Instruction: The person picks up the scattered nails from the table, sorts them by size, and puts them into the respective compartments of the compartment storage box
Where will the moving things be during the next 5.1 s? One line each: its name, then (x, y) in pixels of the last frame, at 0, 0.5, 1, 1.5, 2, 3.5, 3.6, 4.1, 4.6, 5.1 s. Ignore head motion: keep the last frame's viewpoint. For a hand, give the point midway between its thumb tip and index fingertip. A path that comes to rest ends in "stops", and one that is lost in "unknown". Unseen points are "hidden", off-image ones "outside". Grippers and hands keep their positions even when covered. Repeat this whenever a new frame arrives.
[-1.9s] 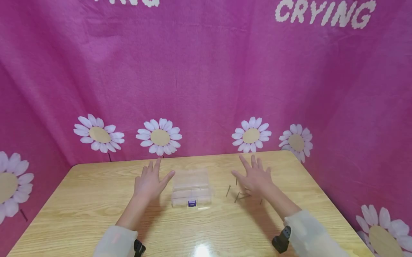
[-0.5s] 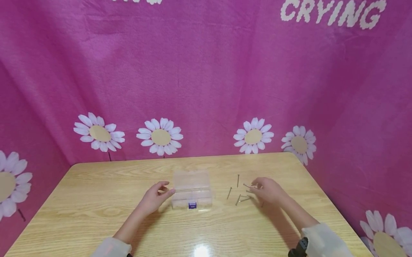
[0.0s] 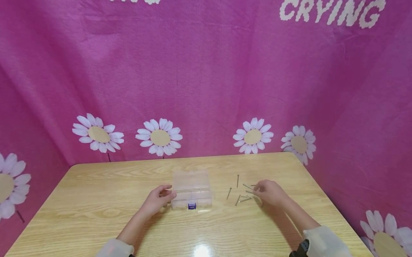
long steel nail: (252, 193) (252, 193) (251, 193) (251, 192) (251, 191) (231, 186) (229, 186) (215, 186) (202, 187) (190, 189)
right hand: (254, 189) (254, 191) (253, 191) (254, 190) (253, 188) (233, 184) (231, 183) (218, 183) (207, 185) (194, 187)

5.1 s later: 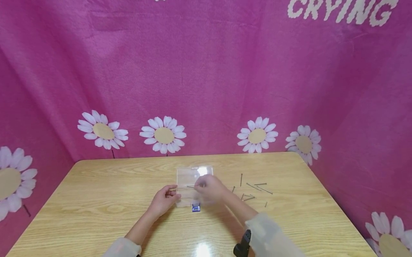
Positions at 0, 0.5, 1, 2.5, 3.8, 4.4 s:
long steel nail: (194, 187) (187, 188) (185, 190) (186, 195) stops
right hand: (198, 185) (192, 187) (190, 188) (203, 178) (242, 176) (257, 183)

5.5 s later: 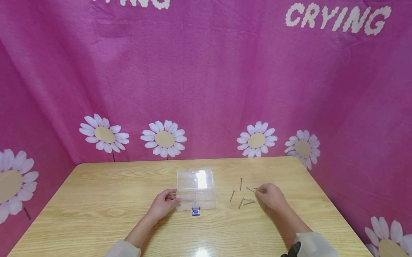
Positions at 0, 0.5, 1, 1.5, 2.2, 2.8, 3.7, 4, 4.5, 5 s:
long steel nail: (253, 191) (252, 190) (251, 191) (248, 191) (242, 190) (237, 190) (222, 189) (215, 189) (207, 190) (199, 191)
right hand: (257, 190) (256, 189) (256, 189) (253, 189) (247, 188) (241, 188) (227, 188) (221, 187) (215, 190) (206, 190)

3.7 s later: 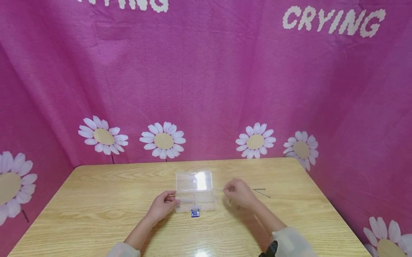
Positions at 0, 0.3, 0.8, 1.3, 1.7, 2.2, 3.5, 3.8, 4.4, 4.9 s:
long steel nail: (221, 191) (214, 190) (207, 191) (198, 192) (191, 193) (186, 196) stops
right hand: (226, 189) (220, 188) (214, 191) (205, 192) (199, 192) (194, 193) (191, 193) (194, 190) (212, 187) (227, 185)

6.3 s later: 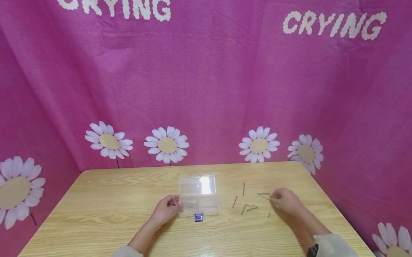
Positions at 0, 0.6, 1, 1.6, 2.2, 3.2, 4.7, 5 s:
long steel nail: (266, 198) (266, 198) (264, 197) (257, 193) (250, 192) (236, 191) (213, 194) (206, 195)
right hand: (270, 196) (272, 197) (268, 196) (262, 193) (255, 190) (242, 190) (219, 190) (213, 192)

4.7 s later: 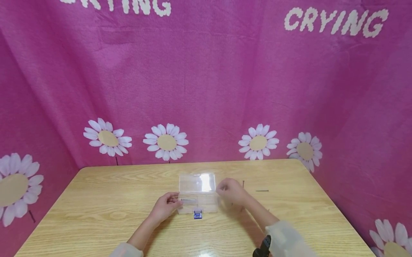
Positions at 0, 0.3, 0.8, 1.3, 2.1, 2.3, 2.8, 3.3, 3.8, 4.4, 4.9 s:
long steel nail: (212, 191) (206, 192) (197, 193) (190, 195) stops
right hand: (219, 188) (213, 190) (204, 191) (198, 193) (196, 194) (196, 194) (196, 193) (203, 188) (217, 183) (233, 184) (244, 185)

